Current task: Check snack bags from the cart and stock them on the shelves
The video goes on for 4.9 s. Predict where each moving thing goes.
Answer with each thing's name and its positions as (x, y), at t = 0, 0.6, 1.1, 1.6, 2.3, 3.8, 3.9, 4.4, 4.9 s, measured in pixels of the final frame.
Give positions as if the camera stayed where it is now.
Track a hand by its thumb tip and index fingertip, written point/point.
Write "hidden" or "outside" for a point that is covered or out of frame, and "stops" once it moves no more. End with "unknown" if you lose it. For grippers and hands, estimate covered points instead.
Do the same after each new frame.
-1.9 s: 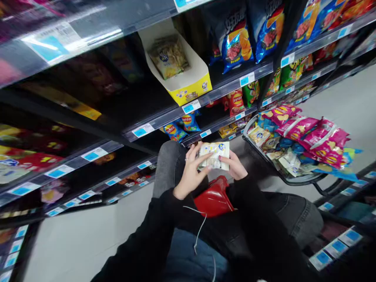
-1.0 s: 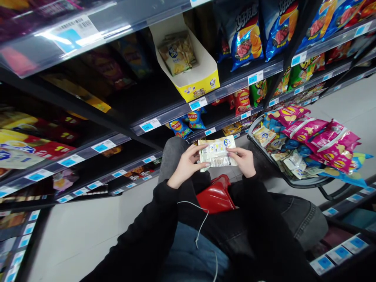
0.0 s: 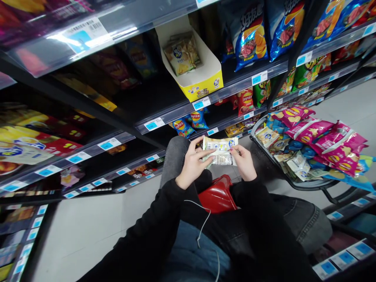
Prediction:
left hand: (214, 156)/(215, 150) (214, 156)/(216, 154) (213, 156)/(212, 159) (208, 155)/(209, 157) (210, 154)/(206, 147) (205, 154)/(205, 153) (204, 153)/(203, 155) (204, 148)/(202, 155) (208, 153)/(204, 146)
right hand: (230, 149)/(230, 152) (224, 153)/(225, 157) (226, 153)/(229, 157) (226, 153)/(229, 157) (235, 148)/(236, 153) (232, 151)/(233, 155) (232, 151)/(233, 155) (234, 149)/(238, 156) (236, 150)/(245, 146)

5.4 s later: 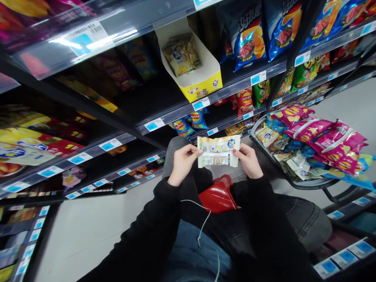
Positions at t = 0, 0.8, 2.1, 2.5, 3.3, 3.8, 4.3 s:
small pale yellow snack bag: (219, 151) (219, 155) (222, 151) (221, 153) (272, 150) (284, 154) (276, 146)
left hand: (203, 151)/(199, 154) (215, 160)/(214, 155) (211, 157)/(205, 140) (208, 150)/(207, 150) (206, 152)/(204, 147) (191, 151)/(183, 141) (191, 150)/(183, 140)
right hand: (233, 150)/(235, 153) (232, 149)/(228, 156) (239, 146)/(235, 140) (233, 153)/(233, 156) (278, 150)/(280, 152) (292, 150)/(292, 151) (282, 140)/(283, 144)

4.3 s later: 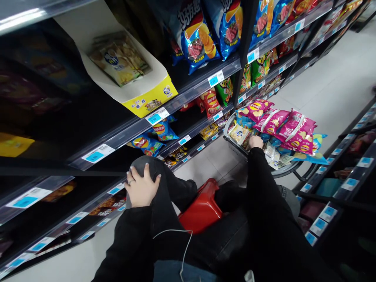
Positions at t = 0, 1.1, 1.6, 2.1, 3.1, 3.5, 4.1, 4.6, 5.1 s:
small pale yellow snack bag: (250, 144) hidden (255, 152) stops
small pale yellow snack bag: (117, 60) (117, 60) (117, 60) (137, 92) (185, 174) (188, 186) (195, 169) (193, 174) (193, 175)
left hand: (159, 174)/(146, 164) (127, 129)/(133, 123) unknown
right hand: (253, 137)/(255, 140) (248, 148)/(248, 149) (231, 153)/(233, 157) (220, 160)/(222, 162) (199, 177)/(201, 159) (199, 180)/(197, 165) (209, 165)/(214, 163) (207, 176)/(205, 165) (208, 171)/(207, 169)

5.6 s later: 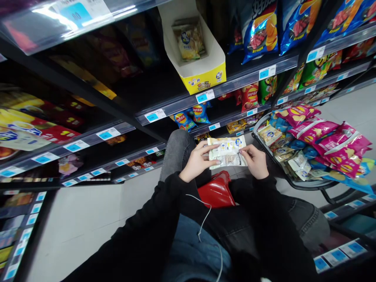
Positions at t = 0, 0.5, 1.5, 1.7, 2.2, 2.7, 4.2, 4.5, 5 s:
left hand: (221, 162)/(220, 146) (220, 160)/(221, 149) (215, 154)/(216, 153) (215, 153)/(216, 155) (216, 152)/(214, 157) (214, 150)/(211, 154) (213, 151)/(215, 151) (213, 151)/(212, 154) (214, 153)/(207, 137)
right hand: (241, 151)/(240, 153) (242, 154)/(241, 157) (239, 152)/(236, 154) (239, 153)/(238, 157) (239, 154)/(241, 160) (238, 157)/(240, 157) (236, 156)/(237, 155) (235, 154)/(240, 160) (238, 154)/(247, 148)

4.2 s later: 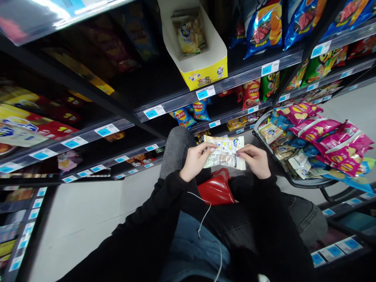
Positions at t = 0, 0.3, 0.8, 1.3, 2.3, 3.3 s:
left hand: (213, 148)/(216, 148) (214, 149)/(212, 152) (215, 151)/(207, 135) (216, 162)/(212, 165) (215, 149)/(211, 144) (211, 149)/(208, 150)
right hand: (237, 154)/(237, 153) (236, 152)/(241, 158) (238, 152)/(248, 146) (242, 152)/(244, 155) (240, 148)/(242, 148) (247, 147)/(245, 148)

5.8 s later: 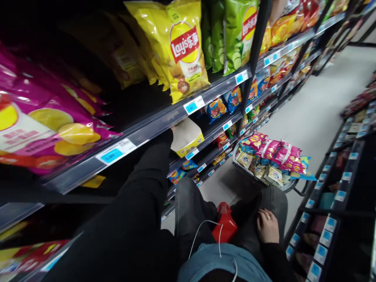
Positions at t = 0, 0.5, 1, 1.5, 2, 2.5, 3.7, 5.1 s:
small pale yellow snack bag: hidden hidden hidden (217, 183) (243, 204) (241, 198) (240, 205) (239, 201)
right hand: (258, 217)/(256, 214) (258, 212)/(254, 210) (259, 214)/(257, 211) (254, 200)/(240, 192) (252, 213)/(254, 190) (258, 207)/(262, 190) (258, 212)/(263, 215) (256, 207)/(256, 202)

